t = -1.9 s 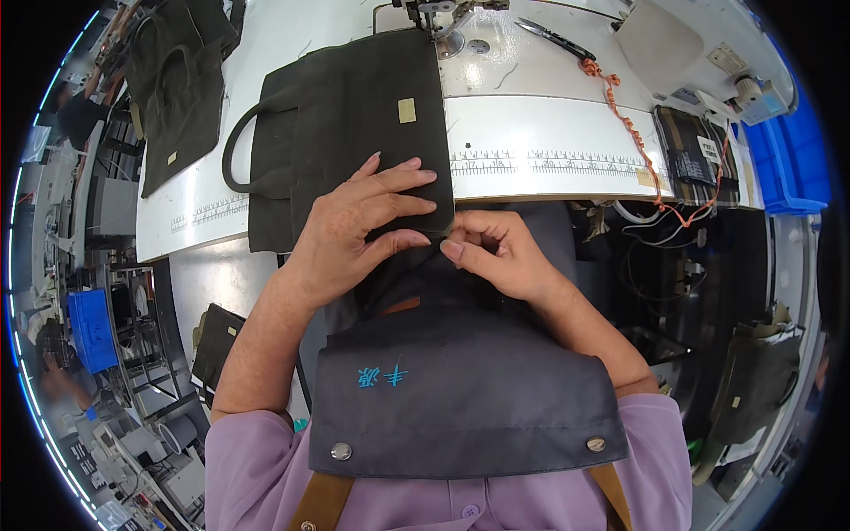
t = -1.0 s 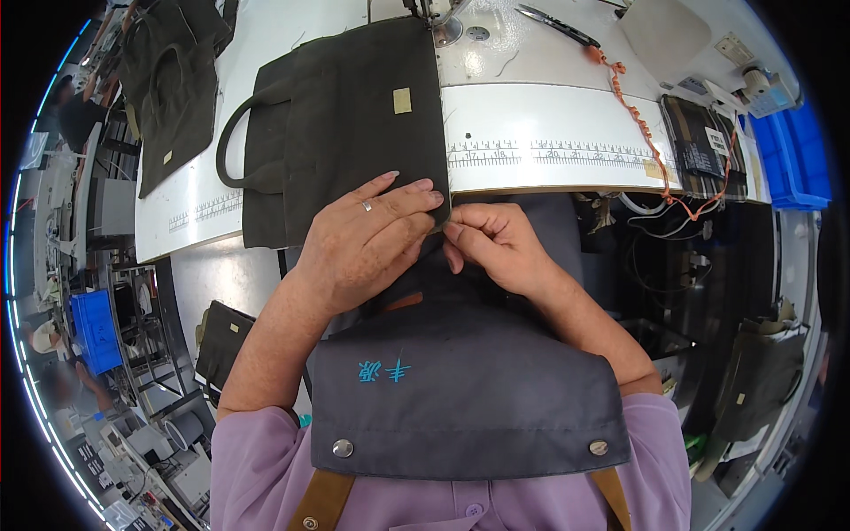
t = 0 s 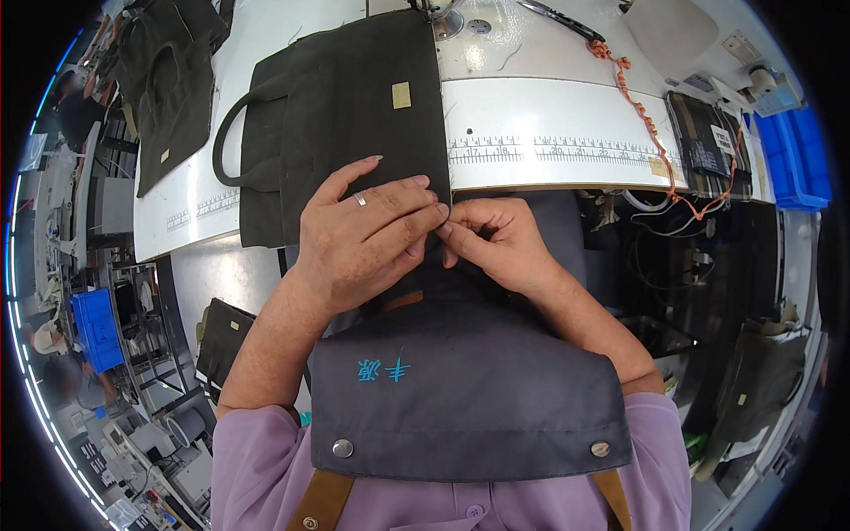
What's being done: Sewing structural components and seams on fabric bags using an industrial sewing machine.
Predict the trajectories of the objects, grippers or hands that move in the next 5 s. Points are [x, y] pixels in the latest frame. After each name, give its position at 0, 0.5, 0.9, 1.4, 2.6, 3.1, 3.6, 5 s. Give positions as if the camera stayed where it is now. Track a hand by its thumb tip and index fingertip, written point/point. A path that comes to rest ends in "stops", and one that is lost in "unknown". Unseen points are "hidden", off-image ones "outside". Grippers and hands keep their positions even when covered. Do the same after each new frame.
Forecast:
dark olive fabric bag with handles: [345, 129] [345, 127] [344, 127] [344, 129] [339, 124] [342, 124] [342, 125] [327, 29]
left hand: [415, 222]/[430, 214] [408, 226]/[422, 216] [409, 228]/[427, 222] [415, 228]/[428, 218] [420, 229]/[430, 221] [362, 225]/[403, 196] [372, 219]/[414, 185] [412, 47]/[412, 32]
right hand: [437, 228]/[439, 245] [438, 223]/[430, 235] [437, 224]/[437, 244] [435, 227]/[433, 245] [466, 216]/[452, 200] [467, 214]/[461, 206] [470, 216]/[466, 210] [447, 65]/[446, 58]

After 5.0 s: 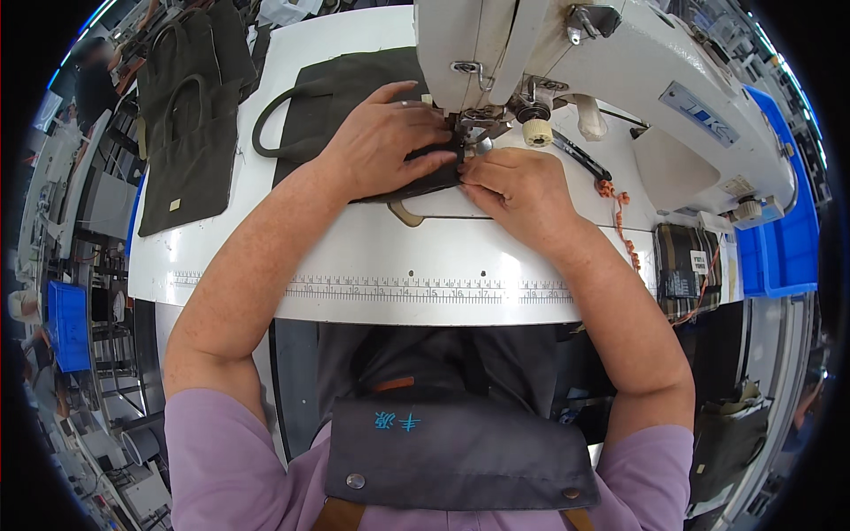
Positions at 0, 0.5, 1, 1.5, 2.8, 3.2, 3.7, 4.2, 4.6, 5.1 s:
dark olive fabric bag with handles: [361, 122] [364, 125] [363, 116] [363, 109] [339, 126] [326, 152] [353, 233] [360, 223] [360, 218] [357, 213]
black thread snips on orange cord: [579, 155] [579, 155] [579, 155] [579, 155] [579, 155] [579, 155] [579, 155] [579, 155] [566, 150] [550, 144]
left hand: [438, 160]/[440, 141] [395, 197]/[454, 187] [397, 172]/[451, 163] [403, 157]/[453, 143] [404, 168]/[448, 138] [420, 191]/[445, 149] [443, 213]/[456, 167] [452, 197]/[461, 153] [464, 237]/[459, 187] [437, 201]/[429, 192]
right hand: [468, 187]/[468, 180] [478, 196]/[477, 189] [480, 182]/[473, 167] [483, 177]/[478, 157] [481, 171]/[474, 158] [480, 169]/[474, 154] [482, 170]/[469, 155] [489, 167]/[480, 154] [525, 150]/[526, 132] [560, 152]/[555, 140]

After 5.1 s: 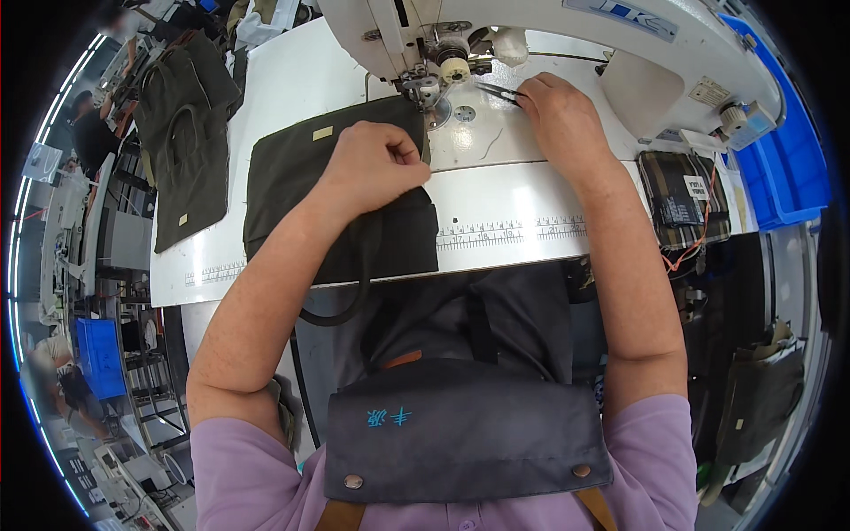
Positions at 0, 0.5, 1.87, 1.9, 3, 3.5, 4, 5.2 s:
dark olive fabric bag with handles: [340, 192] [342, 193] [346, 181] [345, 178] [343, 152] [342, 154] [342, 147] [331, 197]
black thread snips on orange cord: [507, 94] [442, 159] [486, 148] [486, 146] [462, 172] [464, 168] [457, 163] [477, 138]
left hand: [412, 169]/[403, 162] [412, 171]/[406, 171] [422, 189]/[430, 155] [422, 184]/[430, 151] [403, 161]/[413, 147] [423, 183]/[422, 147] [416, 166]/[420, 139] [381, 259]/[396, 225]
right hand: [525, 102]/[518, 92] [452, 164]/[456, 149] [491, 156]/[477, 144] [491, 153]/[478, 140] [469, 180]/[448, 160] [463, 176]/[445, 147] [463, 171]/[440, 138] [485, 147]/[465, 123]

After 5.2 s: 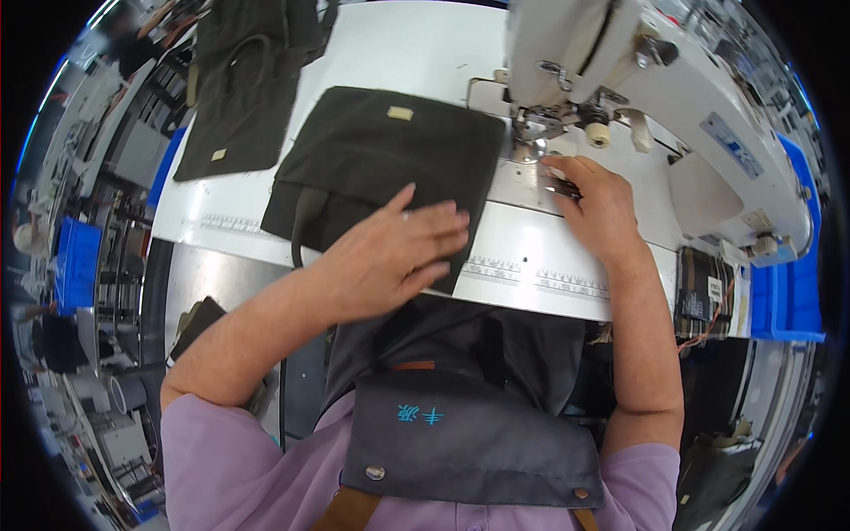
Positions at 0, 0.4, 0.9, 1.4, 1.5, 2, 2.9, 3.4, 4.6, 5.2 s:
dark olive fabric bag with handles: [388, 183] [374, 217] [335, 245] [168, 314] [182, 311] [230, 335] [216, 372] [208, 369] hidden hidden
dark olive fabric bag with handles: [239, 104] [239, 104] [239, 104] [239, 104] [239, 104] [239, 104] [239, 104] [239, 104] [374, 216] [376, 224]
black thread snips on orange cord: [563, 187] [577, 187] [600, 167] [603, 157] [608, 158] [613, 156] [599, 178] [591, 187] [590, 169] [531, 191]
left hand: [434, 267]/[460, 239] [250, 275]/[256, 270] [255, 295]/[262, 278] [164, 355]/[160, 342] [173, 360]/[169, 348] [201, 357]/[190, 356] [189, 414]/[179, 410] [201, 192]/[190, 176] [442, 151]/[423, 137] [471, 205]/[462, 185]
right hand: [558, 193]/[549, 165] [569, 193]/[554, 160] [583, 161]/[573, 147] [590, 157]/[581, 143] [591, 156]/[581, 142] [597, 154]/[589, 142] [587, 171]/[577, 154] [586, 190]/[578, 163] [580, 172]/[591, 147] [535, 205]/[531, 183]

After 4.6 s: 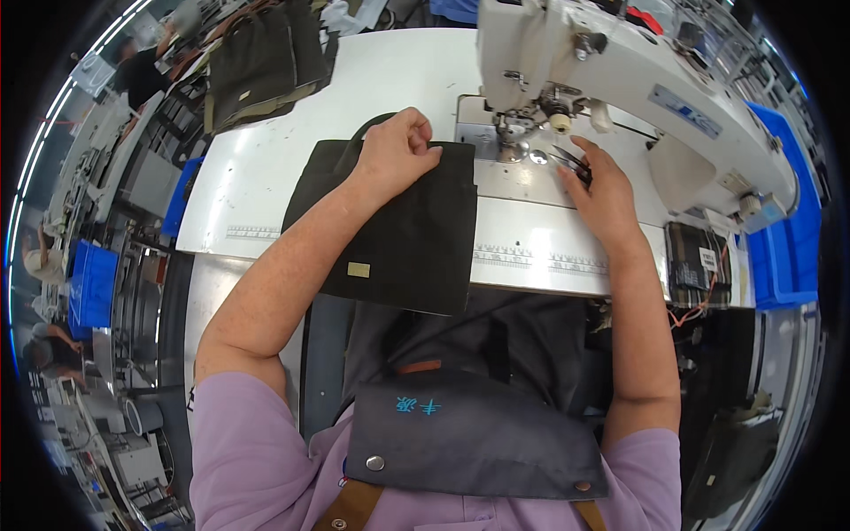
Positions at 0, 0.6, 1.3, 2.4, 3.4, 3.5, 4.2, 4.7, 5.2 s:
dark olive fabric bag with handles: [385, 223] [389, 227] [398, 223] [397, 221] [397, 221] [397, 220] [398, 221] [413, 188] [416, 180]
black thread snips on orange cord: [574, 165] [521, 188] [500, 200] [496, 208] [498, 205] [497, 204] [500, 203] [530, 173] [546, 169]
left hand: [441, 162]/[424, 151] [470, 206]/[460, 189] [476, 221]/[456, 196] [465, 217]/[454, 206] [471, 204]/[458, 200] [471, 204]/[464, 197] [467, 227]/[477, 202] [493, 175]/[491, 157] [494, 167]/[494, 148]
right hand: [565, 169]/[573, 145] [526, 200]/[520, 182] [507, 207]/[509, 196] [508, 217]/[511, 205] [508, 215]/[515, 203] [509, 213]/[515, 203] [510, 211]/[514, 202] [526, 180]/[532, 169] [534, 177]/[526, 156]

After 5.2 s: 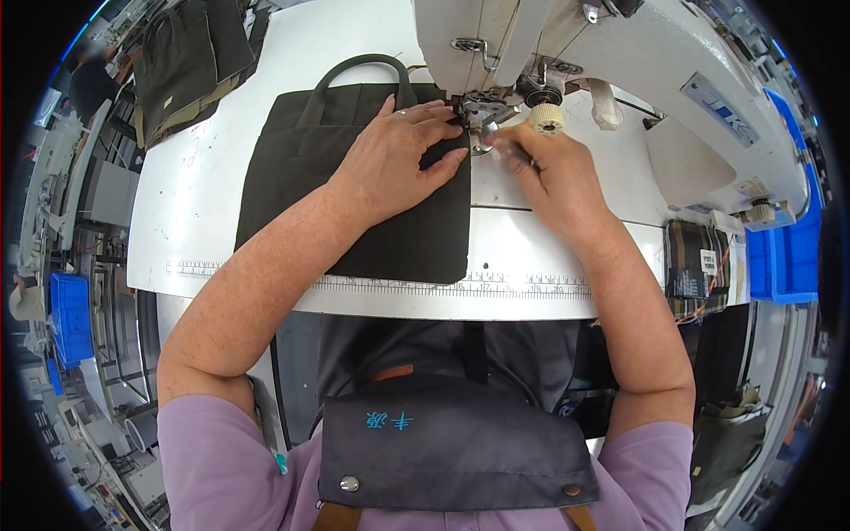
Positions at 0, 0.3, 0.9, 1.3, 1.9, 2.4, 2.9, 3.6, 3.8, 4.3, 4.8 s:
dark olive fabric bag with handles: [356, 183] [354, 190] [355, 187] [354, 182] [358, 175] [357, 175] [357, 170] stops
black thread snips on orange cord: [518, 155] [492, 174] [546, 144] [490, 175] [493, 169] [567, 131] [578, 111] [554, 142] [531, 139] [499, 134] [471, 155]
left hand: [452, 155]/[452, 130] [450, 165]/[450, 143] [452, 163]/[453, 139] [449, 154]/[452, 131] [451, 150]/[452, 128] [454, 147]/[453, 125] [450, 143]/[450, 123] [451, 142]/[447, 124] [448, 139]/[446, 117] [456, 174]/[433, 161] [421, 142]/[431, 143]
right hand: [504, 166]/[492, 140] [501, 178]/[478, 144] [502, 148]/[484, 128] [502, 179]/[474, 140] [501, 174]/[480, 140] [530, 109]/[531, 109] [545, 89]/[534, 103] [516, 124]/[512, 124] [501, 133]/[518, 137] [504, 146]/[503, 122] [483, 161]/[478, 148]

